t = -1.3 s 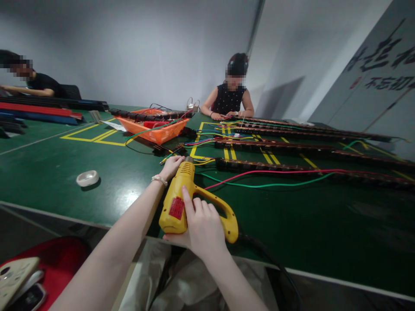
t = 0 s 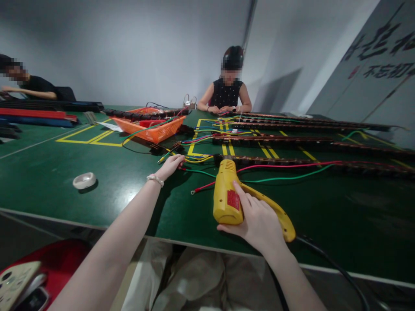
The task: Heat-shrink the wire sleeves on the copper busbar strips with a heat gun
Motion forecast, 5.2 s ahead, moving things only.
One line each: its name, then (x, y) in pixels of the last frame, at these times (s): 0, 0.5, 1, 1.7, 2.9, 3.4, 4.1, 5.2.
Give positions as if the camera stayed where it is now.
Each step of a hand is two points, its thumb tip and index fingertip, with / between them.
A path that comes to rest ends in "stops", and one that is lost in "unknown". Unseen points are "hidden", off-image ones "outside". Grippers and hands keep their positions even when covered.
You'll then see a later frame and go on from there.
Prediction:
yellow heat gun: (232, 195) (219, 195) (187, 198) (180, 203) (228, 195) (200, 203) (184, 208) (193, 197)
right hand: (218, 225)/(236, 182) (199, 221)/(224, 183) (171, 224)/(191, 185) (165, 242)/(182, 189) (213, 224)/(233, 183) (184, 239)/(203, 189) (167, 258)/(186, 193) (181, 231)/(194, 185)

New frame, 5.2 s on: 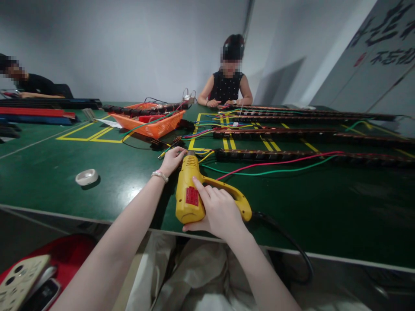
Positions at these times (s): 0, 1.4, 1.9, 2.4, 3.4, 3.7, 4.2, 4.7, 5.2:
yellow heat gun: (195, 191) (189, 192) (201, 193) (218, 188) (200, 196) (213, 192) (219, 191) (190, 201) (198, 198)
right hand: (184, 223)/(195, 179) (179, 219)/(191, 179) (190, 226)/(201, 178) (204, 222)/(220, 177) (190, 236)/(201, 184) (204, 230)/(213, 179) (206, 224)/(222, 179) (176, 242)/(192, 186) (186, 242)/(197, 186)

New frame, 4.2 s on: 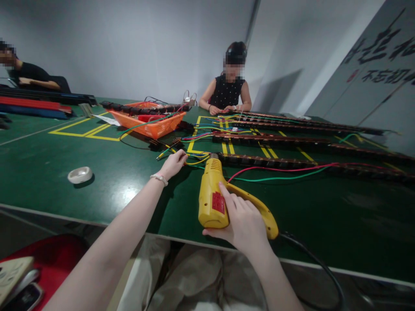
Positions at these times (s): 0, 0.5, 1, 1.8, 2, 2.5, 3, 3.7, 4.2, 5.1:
yellow heat gun: (218, 196) (188, 205) (196, 203) (211, 195) (200, 198) (201, 198) (220, 194) (193, 200) (214, 194) (189, 198)
right hand: (203, 229)/(221, 184) (171, 248)/(191, 189) (182, 248)/(195, 190) (196, 231)/(213, 181) (186, 234)/(201, 184) (191, 233)/(202, 184) (208, 231)/(223, 181) (176, 243)/(194, 188) (201, 231)/(215, 182) (175, 236)/(191, 186)

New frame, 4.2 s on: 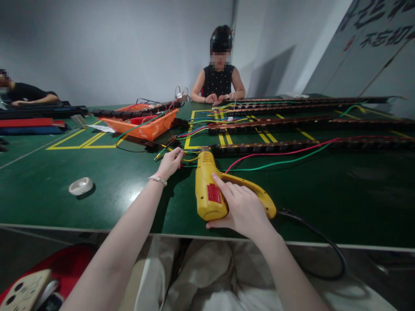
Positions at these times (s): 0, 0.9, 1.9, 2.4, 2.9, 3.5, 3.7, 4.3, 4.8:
yellow heat gun: (215, 187) (189, 194) (221, 184) (213, 189) (202, 199) (201, 199) (202, 200) (189, 187) (194, 189)
left hand: (184, 152)/(184, 157) (183, 149)/(183, 154) (182, 149)/(183, 155) (185, 148)/(183, 158) (185, 153)/(187, 151) (189, 154)/(185, 146) (188, 154)/(183, 144) (184, 150)/(186, 150) (182, 148)/(183, 151)
right hand: (205, 225)/(214, 175) (181, 233)/(190, 183) (214, 222)/(220, 172) (205, 228)/(214, 178) (194, 244)/(202, 186) (193, 244)/(202, 186) (194, 241)/(203, 186) (180, 224)/(192, 176) (194, 221)/(202, 180)

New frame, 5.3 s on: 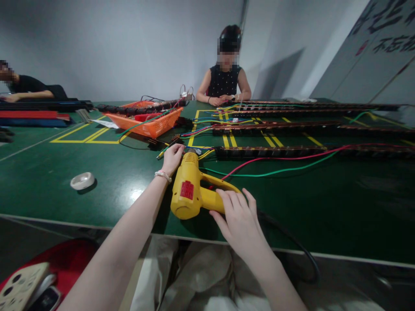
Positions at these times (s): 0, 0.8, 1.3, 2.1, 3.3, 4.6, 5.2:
yellow heat gun: (191, 187) (211, 187) (213, 187) (192, 188) (189, 191) (199, 187) (194, 190)
right hand: (213, 208)/(216, 191) (234, 209)/(237, 193) (226, 210)/(232, 193) (204, 210)/(209, 192) (202, 214)/(208, 197) (211, 210)/(216, 195) (208, 210)/(212, 194)

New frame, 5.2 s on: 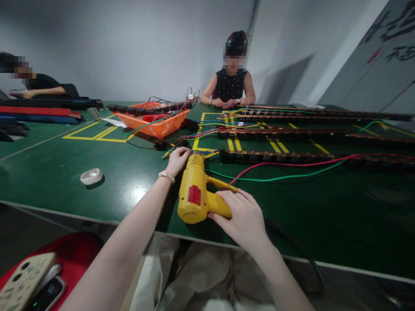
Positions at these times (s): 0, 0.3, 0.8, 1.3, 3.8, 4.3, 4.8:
yellow heat gun: (198, 191) (219, 188) (220, 193) (220, 214) (224, 171) stops
copper busbar strip with wires: (322, 160) (322, 160) (322, 160) (349, 156) (339, 137) stops
copper busbar strip with wires: (303, 136) (303, 136) (303, 136) (303, 136) (315, 120) (320, 116) (319, 116)
left hand: (190, 151)/(192, 153) (190, 151)/(191, 152) (190, 153)/(191, 151) (235, 160)/(234, 144) (229, 125)/(230, 112) unknown
right hand: (211, 212)/(216, 196) (231, 210)/(236, 196) (233, 215)/(238, 200) (233, 237)/(234, 214) unknown

